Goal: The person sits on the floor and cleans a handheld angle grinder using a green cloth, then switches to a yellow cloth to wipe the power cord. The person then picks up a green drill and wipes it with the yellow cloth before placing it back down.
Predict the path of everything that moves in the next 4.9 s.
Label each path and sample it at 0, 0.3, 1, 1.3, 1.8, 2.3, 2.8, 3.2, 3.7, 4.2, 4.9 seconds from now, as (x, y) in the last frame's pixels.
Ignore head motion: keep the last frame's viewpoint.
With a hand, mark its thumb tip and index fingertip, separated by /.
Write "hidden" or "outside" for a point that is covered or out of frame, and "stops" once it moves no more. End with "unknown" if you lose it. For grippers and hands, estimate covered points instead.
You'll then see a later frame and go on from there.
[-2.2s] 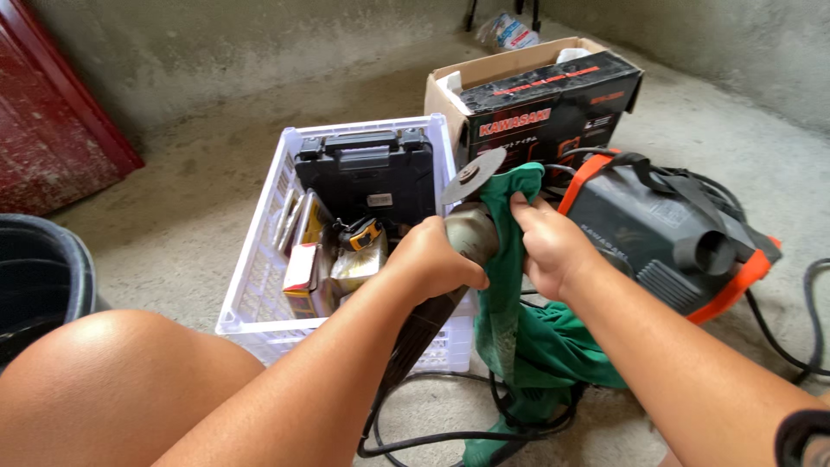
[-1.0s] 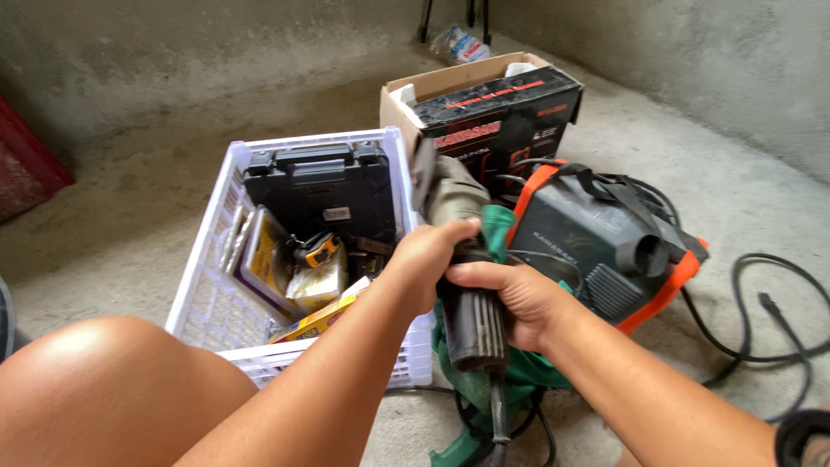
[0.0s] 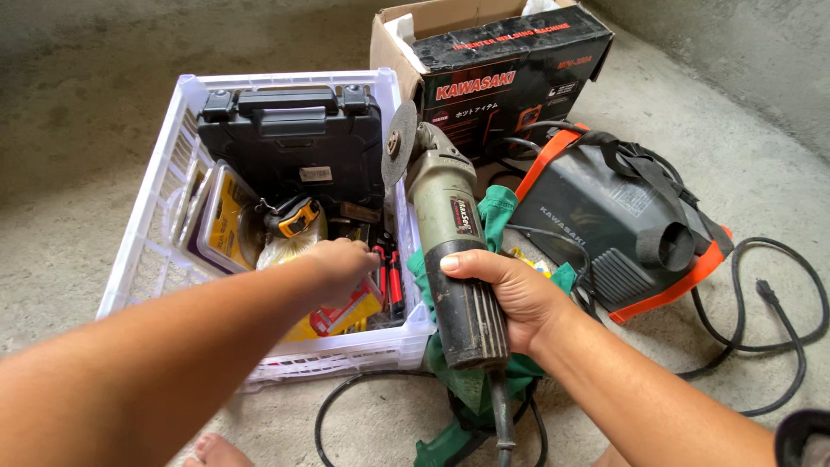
grey and black angle grinder: (454, 240) (443, 243) (441, 242) (437, 241) (442, 237) (440, 242) (439, 240) (443, 240) (441, 238) (444, 241) (417, 258)
green cloth: (493, 350) (488, 359) (492, 365) (486, 364) (485, 364) (483, 366) (483, 369) (484, 367) (487, 369) (482, 369) (522, 339)
yellow and red cardboard box: (337, 309) (238, 308) (194, 330) (199, 333) (188, 337) stops
flat white box: (310, 311) (310, 311) (310, 311) (310, 311) (313, 286) (260, 287) (248, 293) (248, 299) (222, 304) stops
left hand: (337, 296)/(369, 274) (274, 274)/(264, 254) (169, 308)/(192, 241) (210, 298)/(207, 262) (315, 273)/(340, 249) (263, 269)/(270, 261) (234, 279)/(251, 267) (227, 270)/(234, 270) (275, 341)/(307, 318) (331, 200)/(320, 211) (461, 198)/(432, 216)
right hand: (449, 263)/(441, 271) (439, 268)/(433, 273) (434, 266)/(428, 272) (436, 266)/(429, 272) (439, 266)/(432, 269) (436, 265)/(429, 265) (434, 264)/(429, 265) (434, 266)/(429, 263) (436, 267)/(430, 264) (441, 264)/(435, 272) (552, 238)/(511, 239)

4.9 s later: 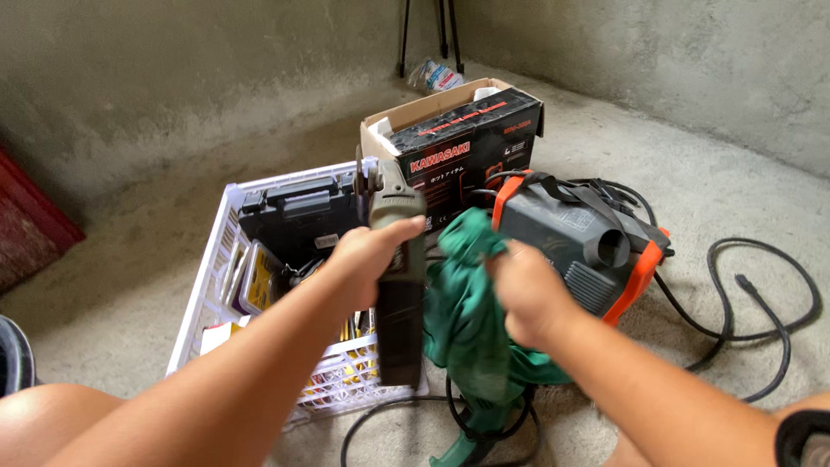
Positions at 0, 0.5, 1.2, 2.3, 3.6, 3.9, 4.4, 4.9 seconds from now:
grey and black angle grinder: (398, 272) (383, 308) (384, 307) (373, 313) (432, 335) (448, 337) (433, 292) (437, 298)
green cloth: (473, 311) (475, 306) (463, 327) (463, 356) (523, 338) (529, 341) (496, 331) (499, 331)
left hand: (419, 224)/(407, 243) (424, 284)/(394, 279) (420, 298)/(387, 280) (418, 293)/(398, 278) (484, 327)/(470, 311) (500, 334)/(485, 312) (460, 244)/(476, 268) (476, 244)/(470, 250)
right hand: (476, 236)/(454, 244) (508, 201)/(477, 200) (438, 205)/(417, 215) (413, 280)/(418, 260) (505, 220)/(494, 226) (525, 237)/(500, 235) (491, 199)/(463, 205) (485, 204)/(457, 212)

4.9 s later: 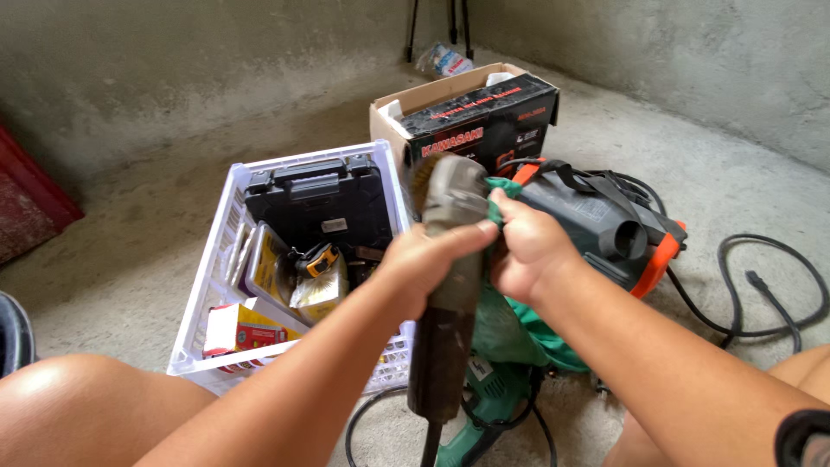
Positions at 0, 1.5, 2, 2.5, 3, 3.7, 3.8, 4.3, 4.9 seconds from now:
grey and black angle grinder: (449, 283) (427, 207) (432, 210) (429, 200) (424, 228) (462, 243) (459, 236) (453, 229) (456, 225)
green cloth: (508, 318) (434, 341) (466, 342) (472, 337) (472, 329) (488, 337) (492, 337) (463, 345) (465, 335)
left hand: (492, 229)/(483, 235) (403, 125)/(439, 144) (448, 149)/(441, 153) (418, 116)/(437, 138) (421, 157)/(423, 168) (462, 169)/(480, 186) (458, 162)/(477, 181) (479, 181)/(473, 184) (474, 166)/(473, 179)
right hand: (497, 189)/(468, 196) (462, 265)/(417, 284) (415, 299)/(424, 271) (491, 218)/(453, 220) (439, 257)/(448, 216) (488, 280)/(443, 301) (480, 275)/(439, 295) (436, 296)/(429, 285) (448, 287)/(433, 285)

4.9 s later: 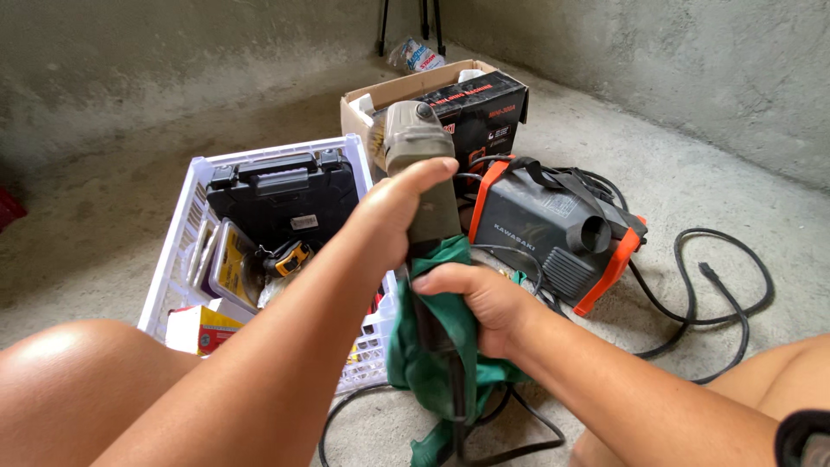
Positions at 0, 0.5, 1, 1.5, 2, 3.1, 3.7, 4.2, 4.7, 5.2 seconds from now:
grey and black angle grinder: (431, 221) (415, 217) (403, 227) (367, 195) (357, 206) (280, 217) (361, 229) (404, 248) (398, 214) (404, 225)
green cloth: (441, 331) (424, 333) (443, 331) (483, 289) (476, 311) (502, 331) (466, 299) (470, 353) (453, 349) (435, 342)
left hand: (448, 161)/(448, 174) (393, 142)/(417, 157) (411, 167)/(406, 177) (352, 146)/(367, 162) (337, 163)/(350, 181) (270, 179)/(276, 193) (356, 188)/(364, 199) (406, 202)/(411, 213) (390, 170)/(403, 183) (402, 177)/(409, 192)
right hand: (423, 283)/(408, 282) (443, 256)/(401, 280) (415, 252)/(404, 258) (550, 169)/(478, 196) (485, 233)/(459, 217) (534, 280)/(518, 282) (430, 266)/(427, 280) (428, 255)/(405, 293) (458, 241)/(419, 294) (431, 208)/(396, 257)

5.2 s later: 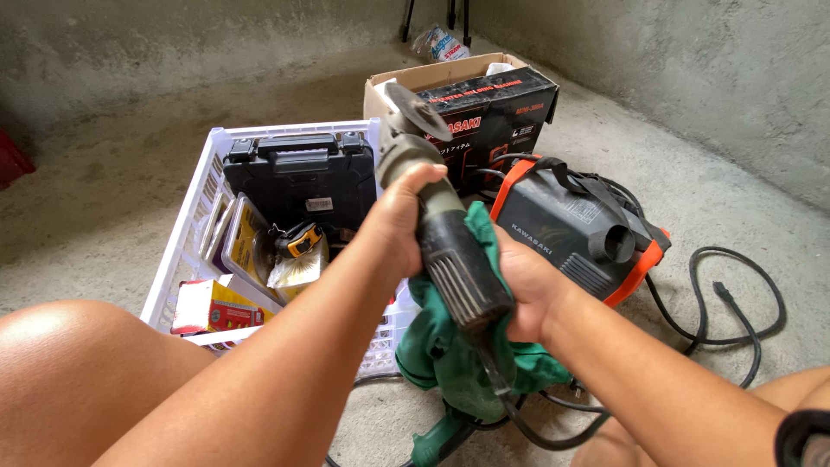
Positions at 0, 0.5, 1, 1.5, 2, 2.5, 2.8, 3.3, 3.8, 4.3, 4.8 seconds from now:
grey and black angle grinder: (438, 218) (419, 211) (513, 245) (466, 263) (444, 259) hidden hidden hidden hidden hidden hidden
green cloth: (467, 340) (478, 366) (492, 356) (472, 342) (476, 360) (514, 280) (595, 199) (480, 302) (502, 312) (528, 300) (520, 293)
left hand: (444, 169)/(445, 185) (433, 169)/(425, 179) (522, 225)/(509, 244) (501, 361)/(509, 381) (462, 275)/(470, 290) (429, 242)/(442, 249) (427, 237)/(444, 247) (434, 233)/(436, 243) (453, 277)/(444, 260) (458, 267)/(446, 261) (482, 276)/(465, 243)
right hand: (474, 204)/(434, 250) (467, 299)/(441, 334) (503, 249)/(484, 256) (446, 271)/(451, 280) (446, 241)/(443, 267) (562, 178)/(550, 164) (722, 123)/(704, 72) (461, 247)/(445, 215) (478, 260)/(467, 242) (520, 249)/(512, 235) (527, 220)/(518, 211)

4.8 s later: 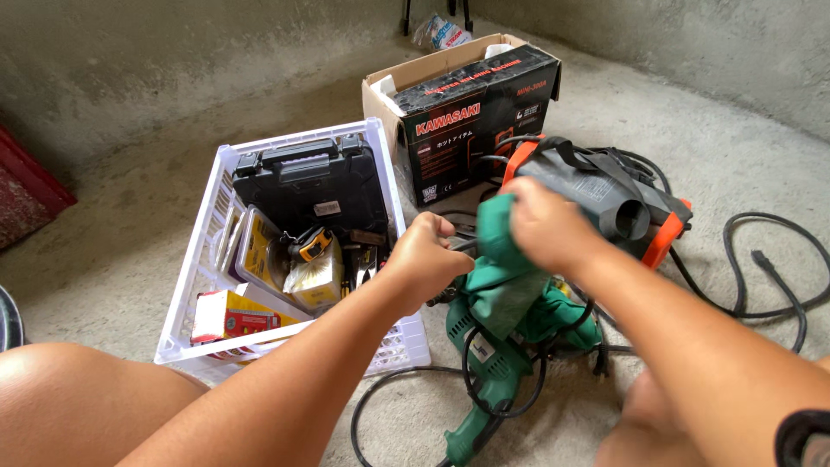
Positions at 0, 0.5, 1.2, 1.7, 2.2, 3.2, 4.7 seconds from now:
green cloth: (516, 279) (496, 254) (474, 251) (484, 266) (454, 270) (487, 275) (495, 274)
left hand: (471, 265)/(453, 233) (509, 235)/(488, 215) (434, 234)/(412, 219) (436, 258)/(425, 231) (380, 231)/(355, 212) (350, 223)/(341, 225) (368, 197)/(341, 201)
right hand: (516, 204)/(508, 195) (495, 151)/(488, 147) (474, 162)/(461, 150) (483, 172)/(470, 170) (432, 187)/(420, 186) (489, 188)/(481, 183) (516, 183)/(501, 187)

